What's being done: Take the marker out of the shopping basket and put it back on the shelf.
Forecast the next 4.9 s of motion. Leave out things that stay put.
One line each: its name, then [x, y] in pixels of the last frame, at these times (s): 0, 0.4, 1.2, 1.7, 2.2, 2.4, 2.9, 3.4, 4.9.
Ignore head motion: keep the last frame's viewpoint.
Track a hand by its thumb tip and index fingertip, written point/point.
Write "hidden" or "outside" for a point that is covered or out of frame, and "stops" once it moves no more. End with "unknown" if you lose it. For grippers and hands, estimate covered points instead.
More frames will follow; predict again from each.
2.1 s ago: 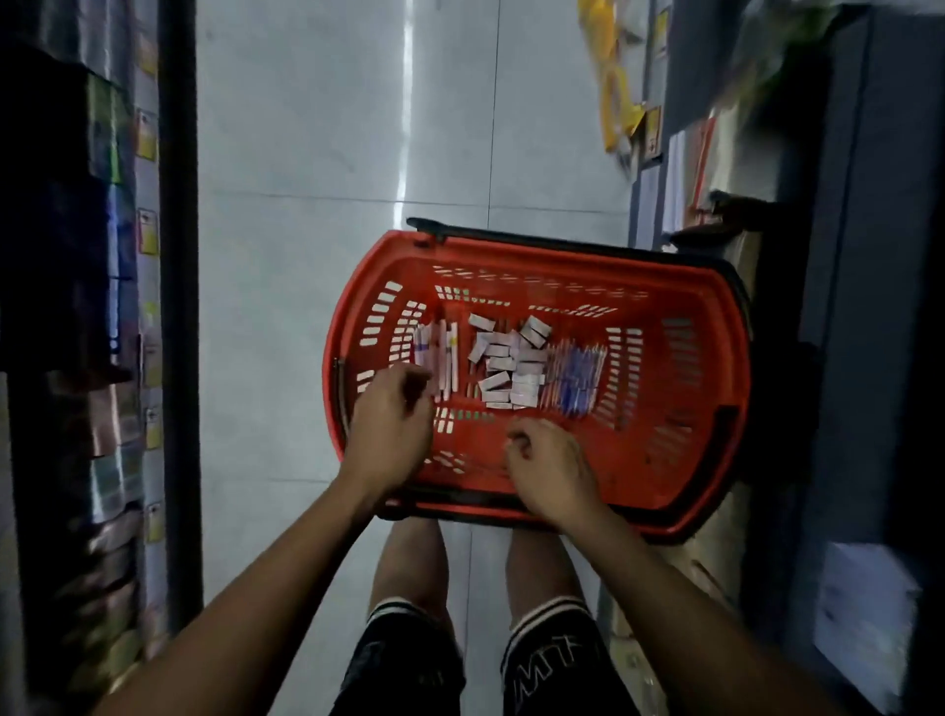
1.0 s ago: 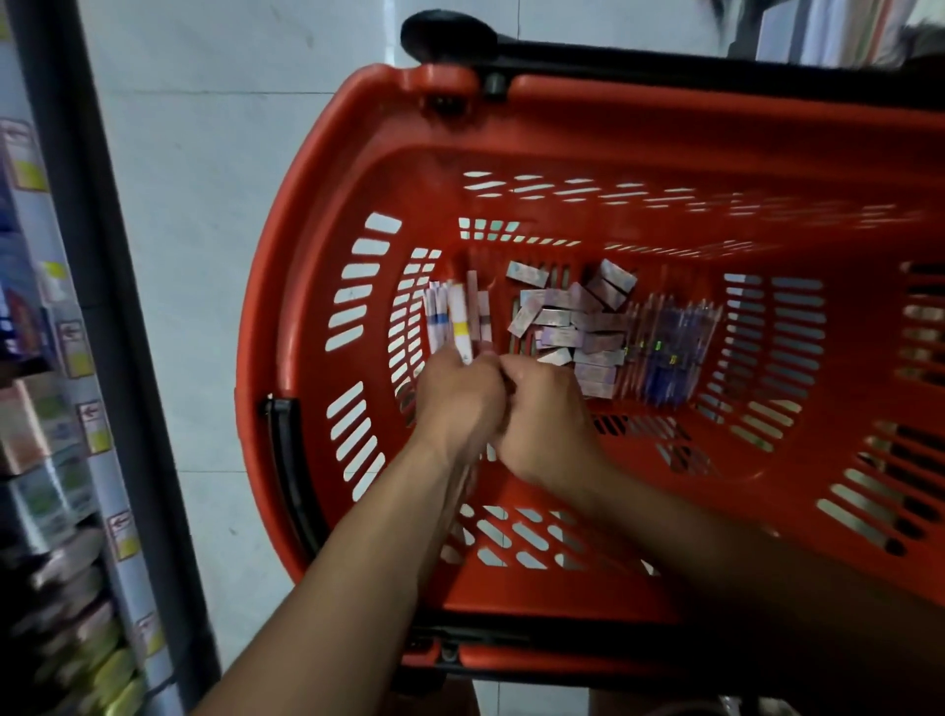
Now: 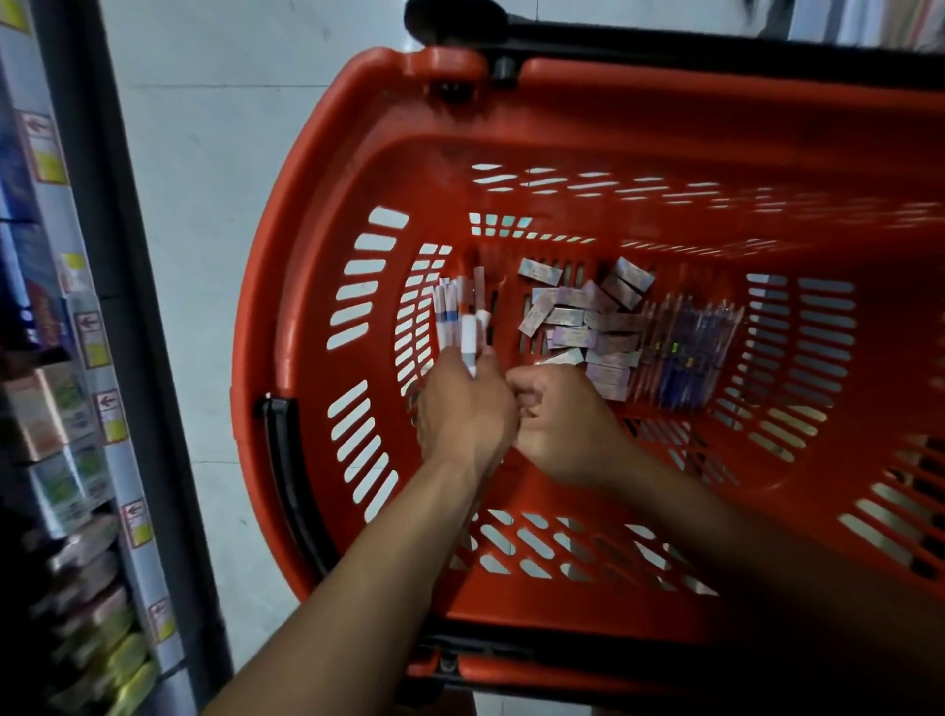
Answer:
white marker with gray band: [470, 345] [462, 346] [444, 339] [432, 334] [436, 333] [447, 338] [439, 330] [445, 329] hidden
white marker with pale pink band: [480, 295] [480, 295] [451, 330] [449, 332] [448, 334] hidden hidden hidden hidden
left hand: [481, 336]/[493, 353] [480, 339]/[490, 354] [460, 353]/[455, 336] [469, 332]/[460, 347] [476, 334]/[471, 355] [484, 332]/[480, 356] [504, 323]/[477, 357] [490, 331]/[488, 355] unknown
right hand: [495, 423]/[490, 426] [489, 343]/[498, 352] [490, 373]/[490, 385] [475, 355]/[471, 360] [516, 377]/[506, 388] [512, 354]/[510, 367] [498, 374]/[513, 387] [521, 364]/[514, 374] unknown

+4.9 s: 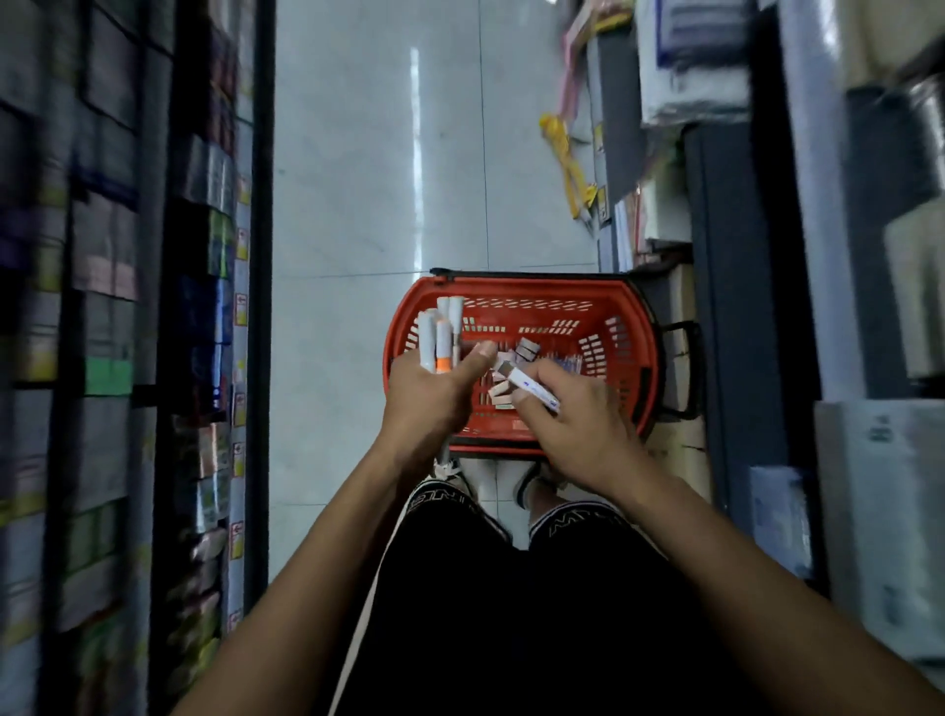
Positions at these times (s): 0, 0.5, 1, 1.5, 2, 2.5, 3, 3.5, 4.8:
white marker with yellow band: [444, 307] [520, 354] outside outside outside hidden outside hidden hidden
white marker with gray band: [427, 344] [479, 392] outside outside outside hidden hidden hidden hidden
white marker with orange band: [443, 348] [500, 408] outside outside outside hidden outside outside hidden
white marker with brown band: [529, 385] [611, 602] outside hidden hidden hidden hidden hidden hidden
left hand: [490, 343]/[483, 359] [577, 423]/[559, 440] outside outside outside unknown
right hand: [518, 390]/[521, 391] [577, 504]/[596, 504] outside outside outside unknown

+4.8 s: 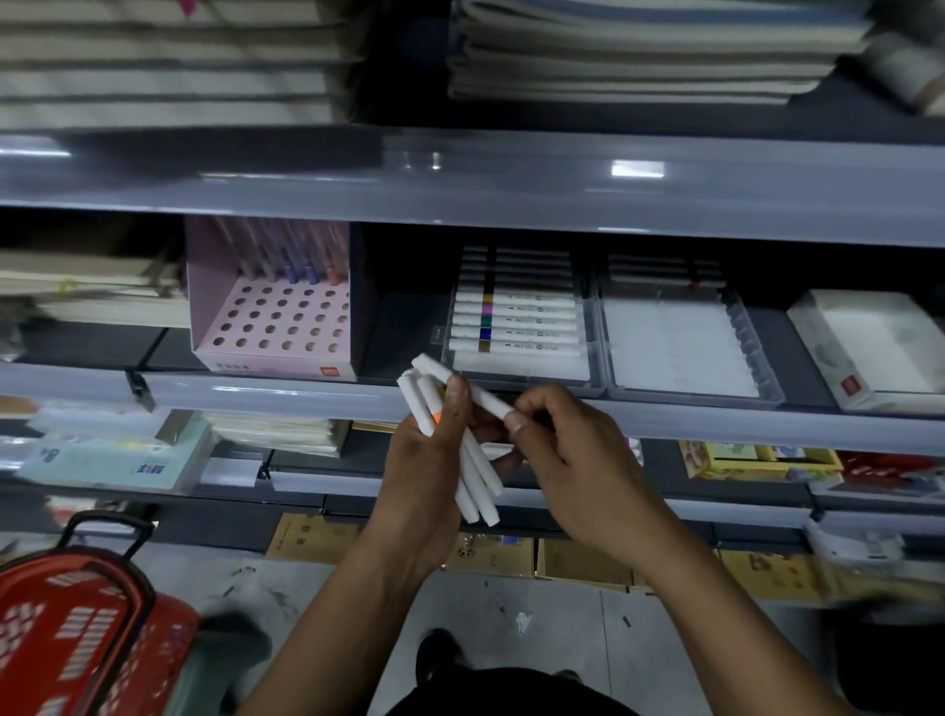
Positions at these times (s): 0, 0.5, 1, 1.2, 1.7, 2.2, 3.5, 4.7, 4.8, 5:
white marker with gray band: [434, 435] [409, 407] [395, 400] [413, 394] [412, 397] [395, 406] hidden hidden hidden hidden
white marker with pale pink band: hidden hidden hidden hidden hidden hidden [395, 397] [398, 389] [400, 387] [423, 419]
white marker with orange band: [456, 438] [427, 416] [413, 405] [426, 403] [425, 402] [414, 414] [507, 378] [485, 368] [485, 369] [484, 375]
white marker with olive band: [465, 388] [498, 347] [490, 355] [485, 353] [481, 358] [482, 358] hidden [485, 360] stops
left hand: [463, 386]/[499, 404] [455, 389]/[466, 408] [444, 380]/[445, 409] [448, 386]/[445, 411] [443, 388]/[449, 404] [440, 372]/[450, 396] [440, 396]/[437, 409] [434, 392]/[438, 389] [438, 389]/[443, 382] [442, 360]/[467, 388]
right hand: [512, 414]/[511, 427] [547, 361]/[543, 379] [530, 357]/[531, 353] [533, 346]/[533, 343] [513, 364]/[514, 358] [510, 363]/[503, 358] [519, 391]/[520, 378] [510, 384]/[509, 371] [508, 387]/[507, 373] [501, 406]/[497, 377]

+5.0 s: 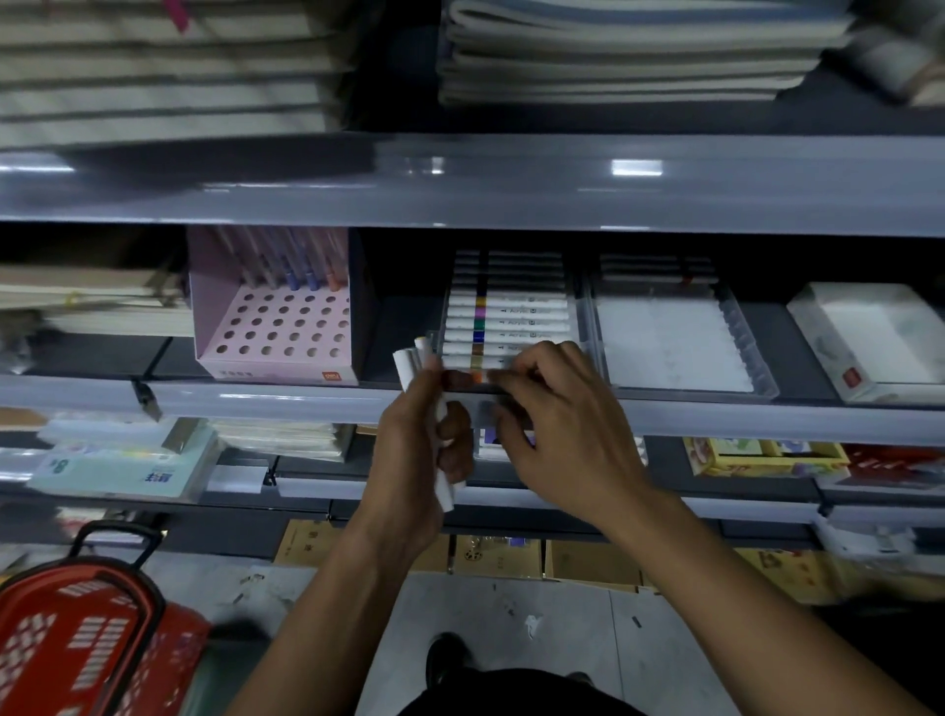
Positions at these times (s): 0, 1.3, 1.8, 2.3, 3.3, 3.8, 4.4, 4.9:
white marker with yellow band: hidden [722, 380] [798, 366] hidden hidden [835, 441] [857, 387] [815, 387]
white marker with gray band: hidden [538, 370] [574, 361] [626, 405] [620, 408] [611, 367] [594, 378] [588, 368]
white marker with pale pink band: [424, 421] [776, 413] [809, 390] [713, 284] [695, 290] [840, 299] stops
white marker with orange band: [484, 376] [562, 384] stops
left hand: [442, 362]/[467, 389] [593, 391]/[591, 399] [627, 376]/[617, 375] [635, 408]/[633, 394] [629, 411]/[625, 389] [628, 379]/[642, 397] [623, 388]/[630, 409] [618, 374]/[630, 384]
right hand: [501, 406]/[497, 378] [667, 419]/[669, 395] [700, 393]/[698, 372] [696, 282]/[686, 275] [714, 309]/[699, 312] [651, 345]/[638, 352] [690, 328]/[698, 338] [667, 369]/[656, 352]

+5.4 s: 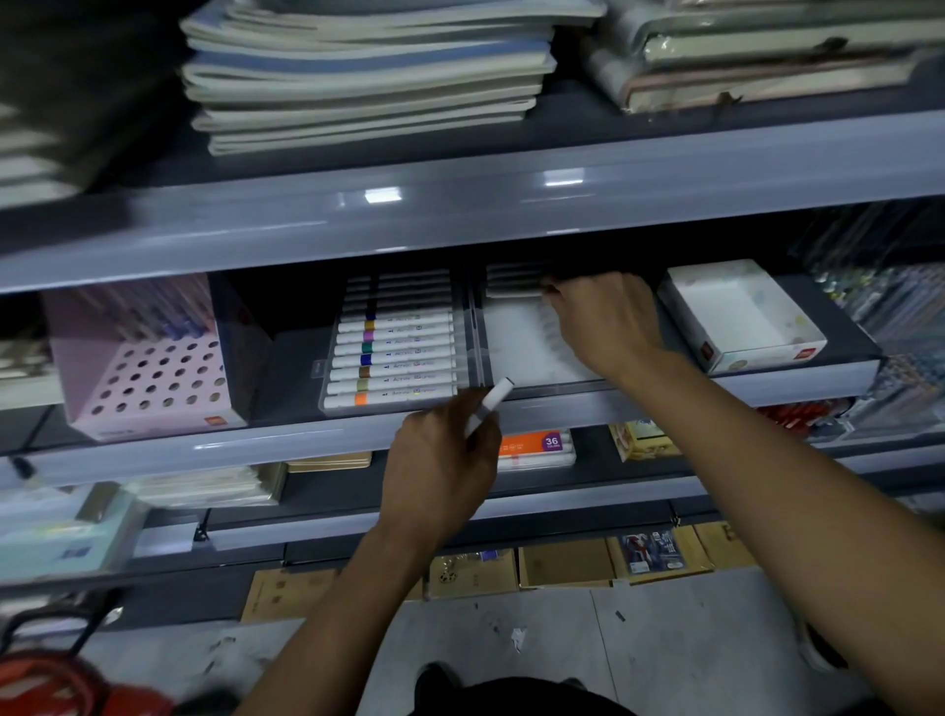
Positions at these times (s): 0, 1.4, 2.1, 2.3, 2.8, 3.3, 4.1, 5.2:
white marker with gray band: [489, 406] [475, 419] [525, 368] [499, 382] [518, 357] [527, 306] [522, 310] hidden
left hand: [489, 414]/[492, 404] [475, 400]/[483, 401] [467, 398]/[482, 403] [466, 394]/[479, 397] [461, 405]/[469, 379] [459, 432]/[458, 397] [455, 430]/[458, 398] outside/[194, 704]
right hand: [558, 285]/[559, 288] [512, 342]/[496, 330] [541, 341]/[555, 346] [524, 378]/[521, 354] [549, 356]/[540, 348] [573, 313]/[546, 303] [574, 320]/[546, 308] [283, 686]/[285, 670]

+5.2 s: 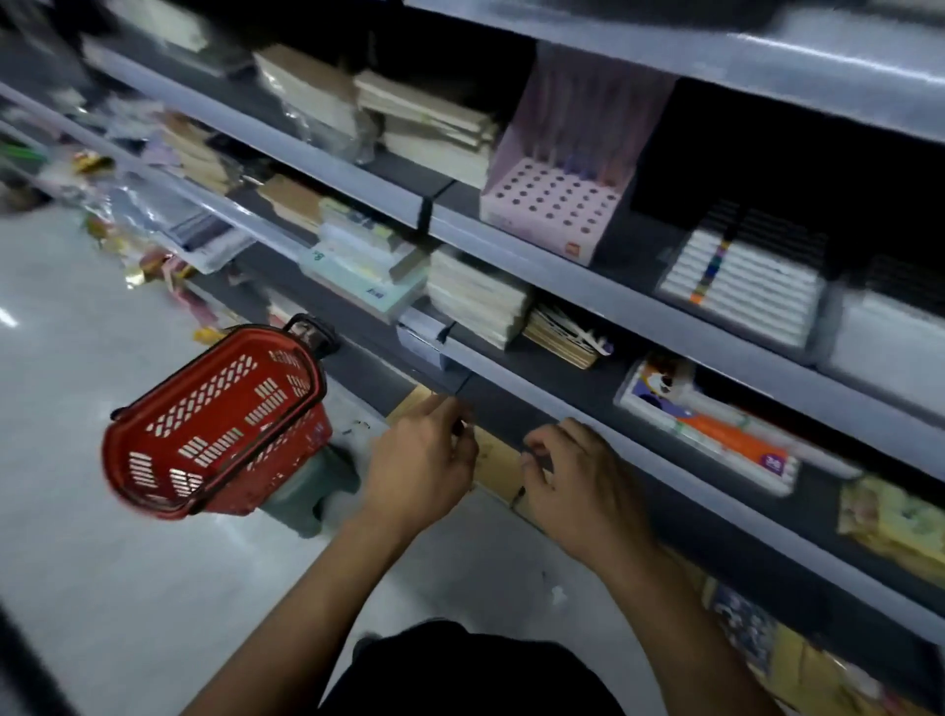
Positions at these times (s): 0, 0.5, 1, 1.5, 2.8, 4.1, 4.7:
white marker with green band: hidden hidden hidden hidden [216, 486] [198, 476] [180, 477]
left hand: [464, 431]/[472, 422] [101, 469]/[102, 473] [51, 427]/[54, 425] [78, 377]/[83, 381] [185, 459]/[190, 456] [181, 454]/[177, 462] [167, 465]/[175, 466]
right hand: [527, 456]/[527, 448] [186, 443]/[201, 448] [132, 391]/[138, 390] [141, 341]/[149, 344] [227, 489]/[235, 489] [206, 482]/[204, 472] [233, 490]/[242, 489]

